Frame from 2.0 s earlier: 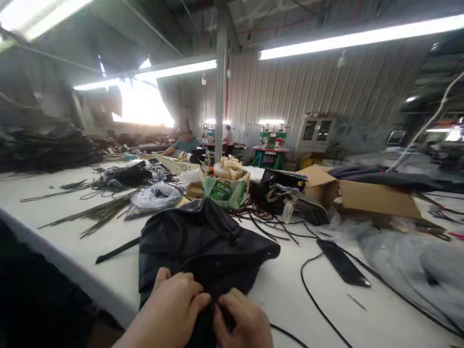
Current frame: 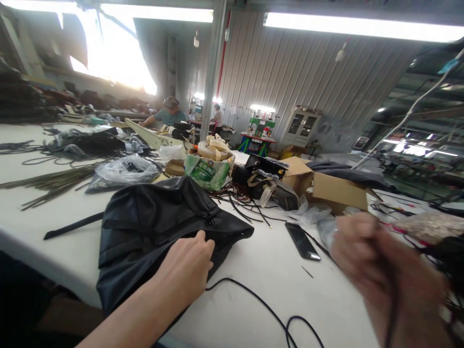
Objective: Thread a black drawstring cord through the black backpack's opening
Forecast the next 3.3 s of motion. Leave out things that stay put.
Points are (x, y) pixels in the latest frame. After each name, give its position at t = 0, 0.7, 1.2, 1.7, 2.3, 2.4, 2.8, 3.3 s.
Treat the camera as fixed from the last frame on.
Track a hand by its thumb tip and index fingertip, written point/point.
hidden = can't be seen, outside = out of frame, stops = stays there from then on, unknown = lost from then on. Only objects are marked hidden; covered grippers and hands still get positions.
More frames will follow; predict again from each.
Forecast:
black backpack: (160, 232) (161, 232) (164, 226) (165, 225) (166, 222) (165, 221) (173, 275) (173, 275)
black drawstring cord: (279, 317) (236, 305) (236, 306) (234, 303) (230, 278) (230, 287) (216, 211) (211, 206)
left hand: (206, 262)/(206, 262) (209, 245)/(213, 249) (212, 246)/(218, 250) (217, 243)/(218, 248) (226, 224)/(221, 231) (226, 225)/(220, 232) (231, 212)/(223, 214) (223, 203)/(229, 202)
right hand: (324, 234)/(316, 246) (228, 247)/(228, 255) (228, 247)/(227, 254) (225, 247)/(222, 252) (227, 239)/(219, 233) (218, 237)/(212, 243) (218, 219)/(210, 236) (210, 215)/(204, 235)

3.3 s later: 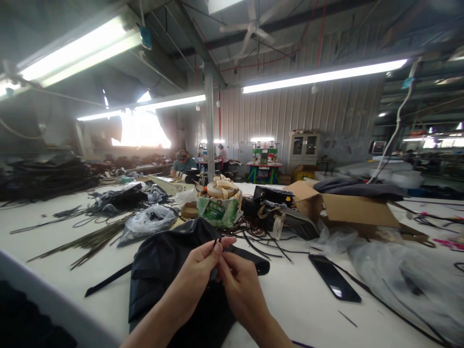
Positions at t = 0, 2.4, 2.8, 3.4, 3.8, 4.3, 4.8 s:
black drawstring cord: (218, 246) hidden (264, 161) (309, 120) (282, 277) (222, 338) (254, 333)
left hand: (224, 242)/(233, 240) (217, 257)/(231, 250) (302, 178)/(306, 220) (319, 144)/(330, 191) (293, 177)/(303, 201) (239, 228)/(245, 242) (199, 290)/(197, 265)

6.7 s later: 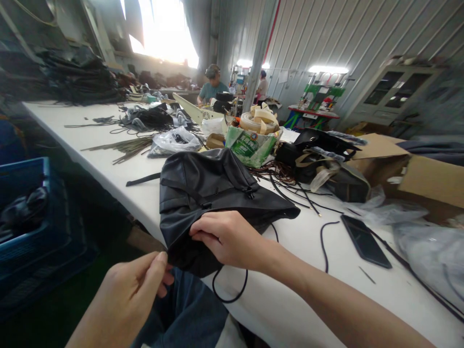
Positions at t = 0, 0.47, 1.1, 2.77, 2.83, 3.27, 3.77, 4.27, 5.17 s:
black drawstring cord: (231, 301) (231, 299) (229, 301) hidden hidden hidden (137, 272) (298, 294) (298, 293)
left hand: (167, 257)/(172, 277) (169, 262)/(166, 280) (170, 265)/(173, 264) unknown
right hand: (196, 236)/(189, 240) (195, 239)/(187, 246) (188, 248)/(181, 254) (203, 251)/(196, 247) (203, 251)/(196, 247) (199, 255)/(197, 246) (189, 236)/(194, 239) (196, 251)/(188, 239) (206, 242)/(201, 247)

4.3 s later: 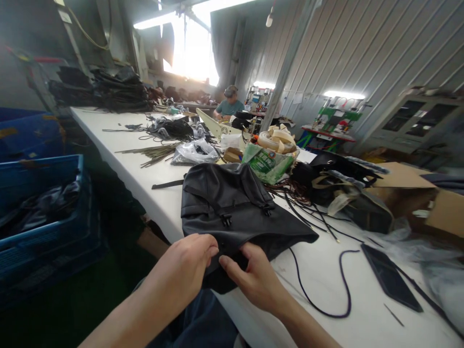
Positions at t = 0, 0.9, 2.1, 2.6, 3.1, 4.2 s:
black backpack: (232, 213) (230, 212) (232, 219) (232, 219) (232, 220) (237, 220)
black drawstring cord: (326, 313) (325, 313) (296, 246) (301, 252) (305, 249) (293, 285)
left hand: (210, 247)/(210, 261) (215, 250)/(216, 239) (194, 282)/(203, 274) (199, 270)/(201, 266) (204, 278)/(205, 257) (209, 262)/(215, 242)
right hand: (221, 258)/(214, 246) (231, 251)/(226, 256) (336, 238)/(331, 238) (339, 238)/(337, 239) (346, 239)/(335, 233) (320, 249)/(309, 251)

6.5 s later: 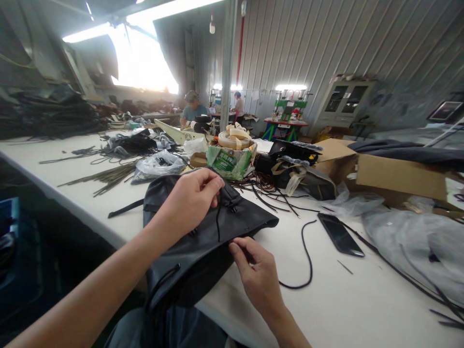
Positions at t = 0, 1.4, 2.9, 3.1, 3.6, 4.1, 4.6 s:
black backpack: (199, 237) (192, 224) (207, 213) (206, 215) (193, 216) stops
black drawstring cord: (218, 222) (277, 284) (292, 273) (270, 242) (256, 273) (261, 286) (262, 279)
left hand: (225, 180)/(223, 192) (242, 211)/(236, 203) (269, 223)/(257, 233) (263, 220)/(251, 231) (253, 204)/(252, 218) (257, 225)/(258, 224) (257, 216)/(255, 222)
right hand: (232, 245)/(228, 247) (297, 246)/(307, 253) (249, 274)/(251, 233) (243, 281)/(244, 238) (265, 222)/(262, 228) (264, 227)/(260, 220) (267, 220)/(262, 225)

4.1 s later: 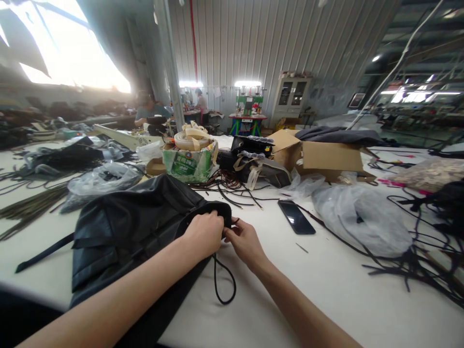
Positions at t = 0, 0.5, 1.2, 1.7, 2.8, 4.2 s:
black drawstring cord: (225, 298) (224, 290) (223, 291) (223, 291) (252, 208) (260, 223)
left hand: (217, 230)/(219, 229) (216, 220)/(216, 226) (214, 221)/(216, 228) (214, 217)/(212, 225) (206, 228)/(212, 220) (206, 232)/(211, 229)
right hand: (224, 230)/(220, 223) (226, 223)/(223, 228) (226, 223)/(222, 220) (226, 224)/(221, 217) (282, 195)/(282, 201) (277, 186)/(277, 182)

